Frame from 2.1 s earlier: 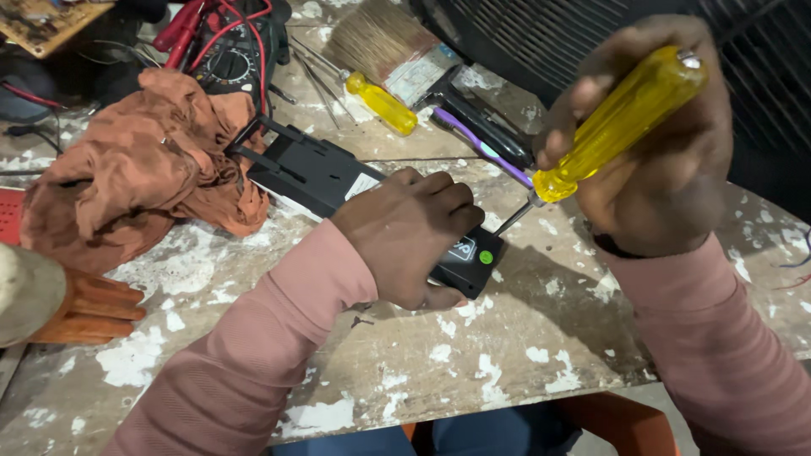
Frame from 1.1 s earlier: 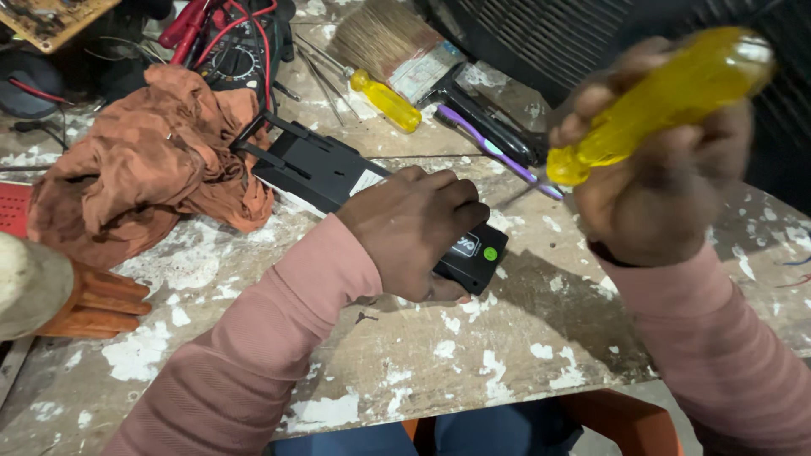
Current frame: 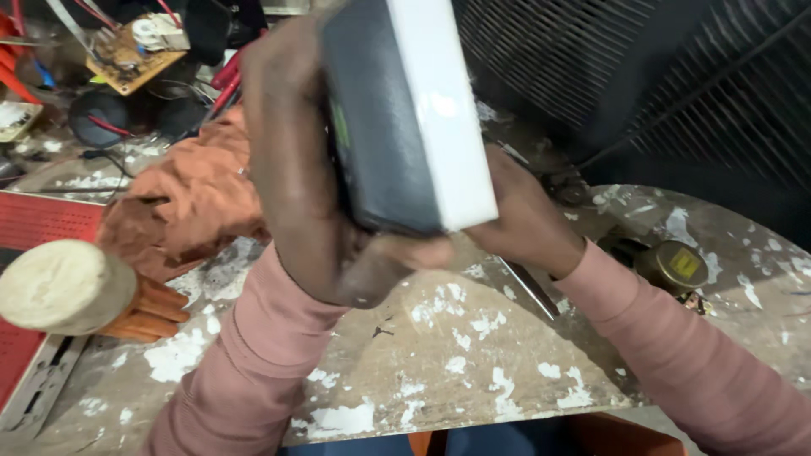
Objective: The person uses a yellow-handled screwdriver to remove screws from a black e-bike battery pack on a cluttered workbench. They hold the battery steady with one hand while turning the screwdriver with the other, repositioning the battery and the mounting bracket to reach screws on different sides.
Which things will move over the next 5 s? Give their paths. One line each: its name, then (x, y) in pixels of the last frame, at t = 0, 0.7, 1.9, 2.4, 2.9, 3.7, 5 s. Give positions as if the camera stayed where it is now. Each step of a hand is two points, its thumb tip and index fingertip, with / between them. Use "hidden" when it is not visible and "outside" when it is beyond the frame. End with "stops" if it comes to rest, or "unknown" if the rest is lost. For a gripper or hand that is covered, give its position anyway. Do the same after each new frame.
black and white battery pack with folding bracket: (405, 120) (562, 118) (468, 132) (477, 154) (478, 159) (533, 245) (522, 232)
left hand: (459, 261)/(344, 30) (467, 218)/(451, 102) (467, 170)/(443, 87) (487, 211)/(459, 110) (479, 221)/(457, 122) (473, 267)/(495, 153) (483, 277)/(502, 146)
right hand: (440, 206)/(440, 146) (450, 233)/(459, 172) (464, 237)/(447, 160) (481, 232)/(466, 152) (490, 239)/(462, 155) (509, 252)/(498, 162) (492, 287)/(547, 147)

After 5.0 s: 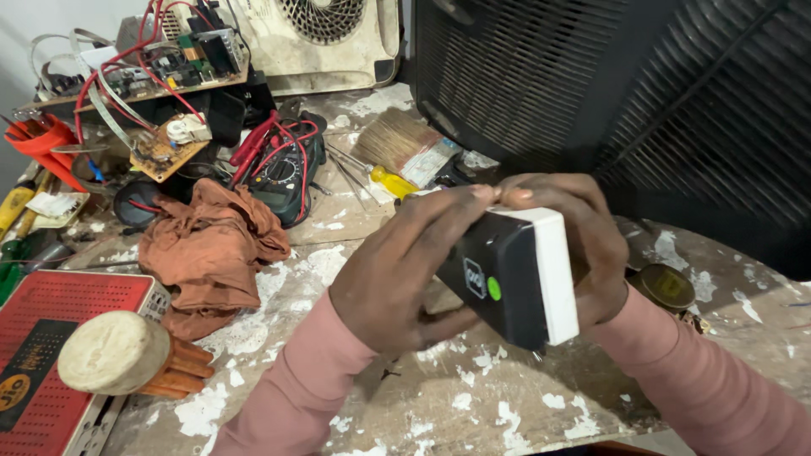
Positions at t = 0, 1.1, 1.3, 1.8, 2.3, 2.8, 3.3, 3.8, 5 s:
black and white battery pack with folding bracket: (509, 269) (438, 162) (438, 168) (433, 171) (430, 174) (429, 180) (416, 211) (411, 224) (385, 205)
large yellow-handled screwdriver: (509, 315) (509, 315) (509, 315) (509, 315) (509, 315) (509, 315) (509, 315) (478, 267) (454, 251)
left hand: (481, 312)/(478, 195) (452, 212)/(447, 199) (451, 216)/(449, 206) (450, 212)/(446, 199) (440, 209)/(442, 195) (449, 208)/(441, 185) (415, 196)/(418, 181) (415, 207)/(411, 198) (378, 178)/(380, 172)
right hand: (488, 321)/(521, 191) (457, 263)/(443, 202) (466, 265)/(445, 205) (470, 262)/(444, 203) (473, 269)/(443, 211) (483, 257)/(441, 223) (469, 257)/(465, 269) (488, 295)/(484, 250) (449, 335)/(444, 246)

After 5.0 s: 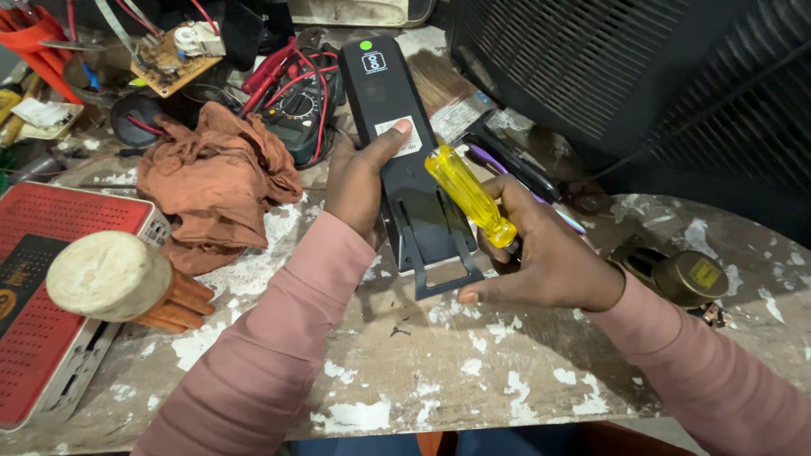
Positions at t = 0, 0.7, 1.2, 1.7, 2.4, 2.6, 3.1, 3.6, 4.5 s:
black and white battery pack with folding bracket: (405, 158) (411, 159) (376, 131) (393, 140) (373, 127) (383, 137) (441, 193) (444, 206) (447, 216)
large yellow-handled screwdriver: (484, 213) (484, 204) (472, 302) (452, 313) (454, 324) (536, 288) (633, 183) (632, 182) (608, 252)
left hand: (402, 128)/(402, 122) (410, 136)/(402, 132) (379, 114)/(355, 105) (400, 121)/(368, 107) (364, 96)/(347, 98) (377, 109)/(376, 108) (452, 171)/(441, 169) (456, 187)/(425, 183) (476, 189)/(477, 146)
right hand: (459, 301)/(463, 209) (452, 283)/(461, 176) (443, 277)/(447, 240) (449, 270)/(453, 253) (452, 281)/(453, 263) (486, 267)/(512, 254) (607, 167)/(549, 189) (626, 163)/(555, 212) (570, 268)/(529, 280)

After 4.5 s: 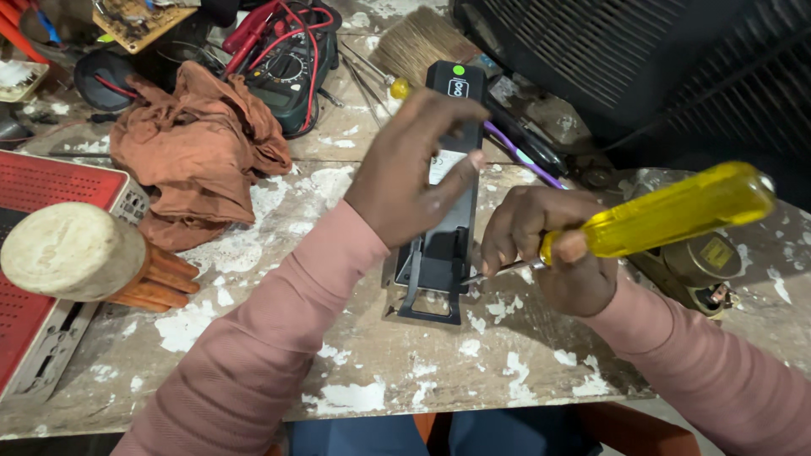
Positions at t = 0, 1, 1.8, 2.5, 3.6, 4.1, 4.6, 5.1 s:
large yellow-handled screwdriver: (621, 231) (562, 196) (568, 205) (553, 229) (562, 243) (560, 223) (557, 241) (557, 243)
left hand: (478, 161)/(480, 115) (516, 241)/(536, 204) (524, 245)/(568, 180) (544, 285)/(549, 208) (548, 308)/(572, 232) (529, 284)/(564, 226) (555, 319)/(550, 238) (477, 232)/(532, 204)
right hand: (579, 247)/(532, 258) (504, 284)/(468, 178) (536, 263)/(462, 194) (523, 271)/(497, 218) (523, 283)/(498, 230) (497, 265)/(474, 218) (497, 264)/(484, 216) (529, 274)/(494, 244)

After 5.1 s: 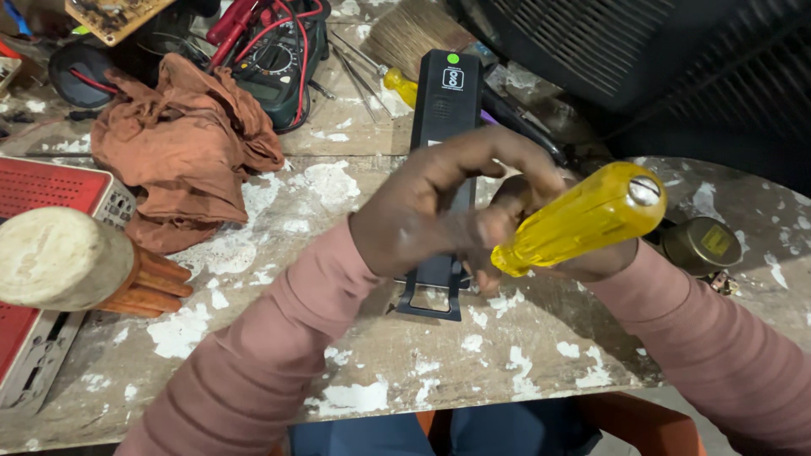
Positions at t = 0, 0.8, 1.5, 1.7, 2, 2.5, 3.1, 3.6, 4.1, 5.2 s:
large yellow-handled screwdriver: (558, 234) (567, 217) (561, 227) (572, 262) (565, 298) (578, 283) (561, 322) (595, 281) (587, 344) (621, 246)
left hand: (480, 227)/(534, 196) (491, 196)/(503, 181) (472, 288)/(487, 280) (466, 294)/(488, 287) (462, 297)/(481, 276) (464, 293)/(486, 270) (465, 300)/(476, 280) (484, 306)/(474, 270) (470, 305)/(501, 280) (416, 333)/(495, 221)
right hand: (530, 266)/(494, 237) (519, 259)/(606, 136) (520, 258)/(659, 149) (571, 306)/(505, 243) (622, 301)/(471, 295) (592, 346)/(555, 251) (639, 367)/(629, 324) (676, 357)/(693, 297) (674, 431)/(611, 393) (782, 255)/(677, 262)

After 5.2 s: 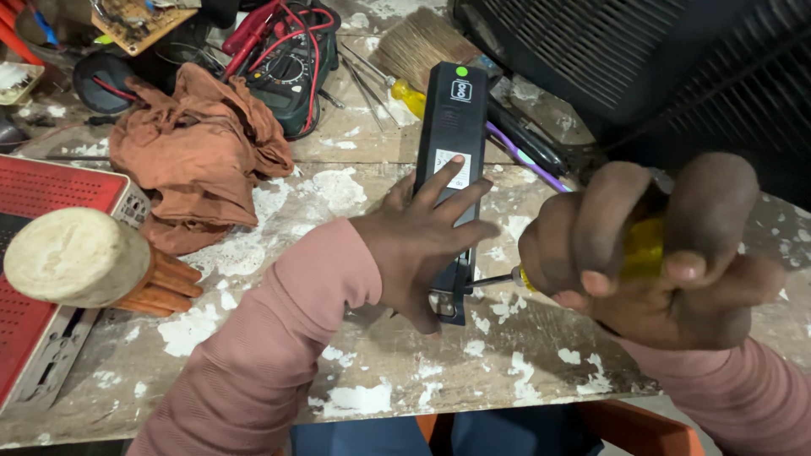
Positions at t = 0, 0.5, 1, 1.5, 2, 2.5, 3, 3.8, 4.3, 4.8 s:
black and white battery pack with folding bracket: (449, 177) (459, 176) (466, 175) (464, 174) (464, 174) (464, 172) (461, 172) stops
large yellow-handled screwdriver: (621, 253) (622, 249) (619, 218) (625, 252) (626, 228) (642, 263) (575, 239) (636, 223) (586, 267) (556, 245)
left hand: (419, 339)/(498, 229) (418, 325)/(485, 255) (429, 312)/(492, 250) (429, 282)/(466, 248) (432, 285)/(436, 270) (464, 300)/(506, 278) (476, 288)/(485, 277) (466, 284)/(493, 274) (483, 297)/(485, 280) (475, 289)/(495, 271)
right hand: (776, 264)/(675, 269) (778, 255)/(673, 271) (783, 190)/(683, 204) (801, 271)/(689, 249) (783, 217)/(680, 216) (715, 290)/(611, 299) (685, 231)/(667, 207) (688, 169)/(613, 243) (669, 282)/(645, 218) (661, 222)/(619, 219)

